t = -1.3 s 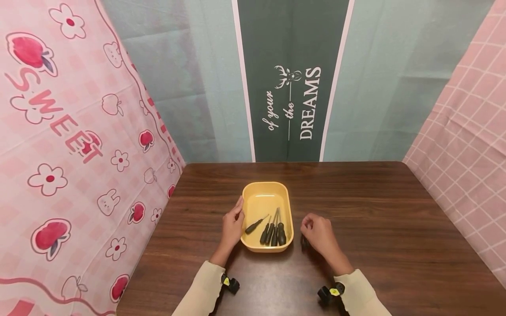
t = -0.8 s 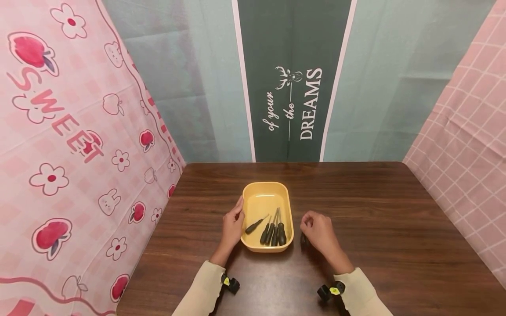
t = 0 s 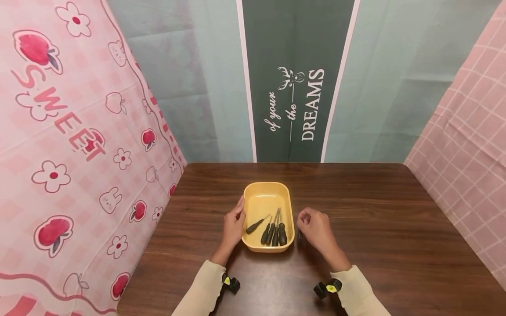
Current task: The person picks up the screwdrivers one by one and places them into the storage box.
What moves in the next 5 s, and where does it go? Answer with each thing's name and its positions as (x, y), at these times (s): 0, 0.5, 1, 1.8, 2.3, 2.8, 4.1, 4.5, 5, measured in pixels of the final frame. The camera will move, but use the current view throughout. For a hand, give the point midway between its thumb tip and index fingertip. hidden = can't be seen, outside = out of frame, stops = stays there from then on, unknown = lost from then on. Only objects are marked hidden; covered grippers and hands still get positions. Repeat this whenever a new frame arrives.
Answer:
black-handled screwdriver: (300, 234) (296, 232) (290, 230) (282, 231) (276, 233) (269, 234) (263, 237) stops
right hand: (306, 222) (302, 222) (296, 219) (288, 220) (282, 223) (274, 223) (266, 228) stops

